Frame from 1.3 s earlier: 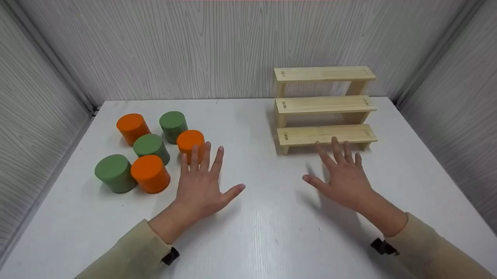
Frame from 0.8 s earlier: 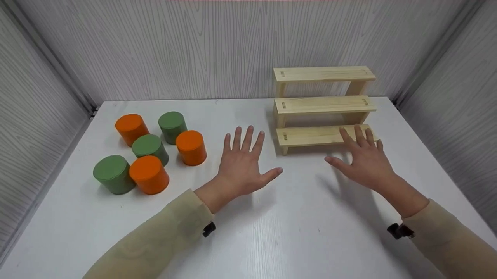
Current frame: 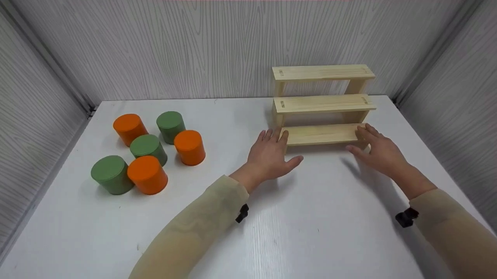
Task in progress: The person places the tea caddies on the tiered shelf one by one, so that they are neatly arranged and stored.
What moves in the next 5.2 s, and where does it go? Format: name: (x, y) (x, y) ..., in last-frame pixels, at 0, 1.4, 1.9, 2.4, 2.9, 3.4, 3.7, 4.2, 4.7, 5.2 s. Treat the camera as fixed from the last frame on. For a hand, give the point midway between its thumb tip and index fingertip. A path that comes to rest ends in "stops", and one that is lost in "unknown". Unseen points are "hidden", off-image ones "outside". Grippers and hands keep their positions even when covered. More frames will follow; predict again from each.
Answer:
three-tier wooden shelf: (323, 105) (317, 110) (308, 114) (296, 121) (281, 130) (270, 139) (266, 143) (261, 147) stops
left hand: (290, 141) (277, 149) (267, 154) (252, 163) (235, 177) (223, 189) (219, 194) (214, 199) stops
right hand: (349, 134) (342, 145) (334, 151) (323, 158) (313, 172) (305, 182) (303, 186) (299, 191) (298, 193) (306, 180)

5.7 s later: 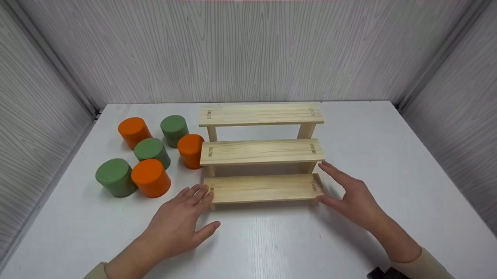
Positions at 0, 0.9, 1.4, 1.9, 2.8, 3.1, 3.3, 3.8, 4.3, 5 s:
green tea caddy: (116, 177) (116, 177) (116, 177) (116, 177) (116, 177) (117, 178) (117, 177) (117, 177) (109, 162) (154, 145)
left hand: (214, 204) (210, 202) (167, 174) (123, 155) (112, 163) (110, 165) (110, 166) (109, 165) (98, 150) (145, 136)

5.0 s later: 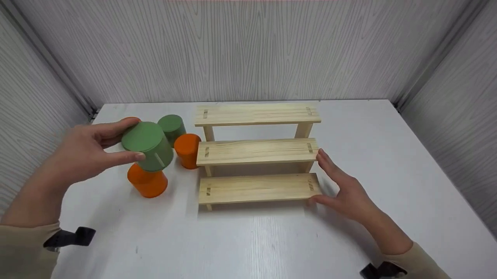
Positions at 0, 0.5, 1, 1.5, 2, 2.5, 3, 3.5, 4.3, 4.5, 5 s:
green tea caddy: (148, 146) (217, 155) (269, 166) (293, 173) (297, 178) (298, 179) (298, 179) (296, 179) stops
left hand: (140, 136) (211, 145) (266, 155) (290, 161) (295, 167) (296, 168) (296, 170) (294, 170) (284, 164) (270, 157) (193, 143)

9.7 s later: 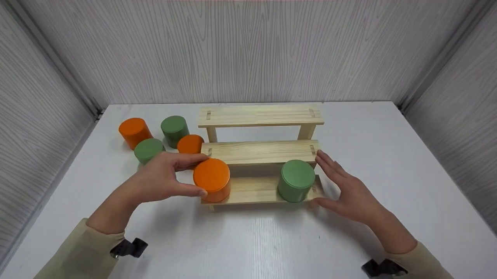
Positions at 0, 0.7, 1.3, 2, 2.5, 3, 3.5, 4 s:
orange tea caddy: (212, 181) (222, 184) (224, 182) (225, 181) stops
left hand: (206, 172) (217, 178) (218, 175) (219, 173) stops

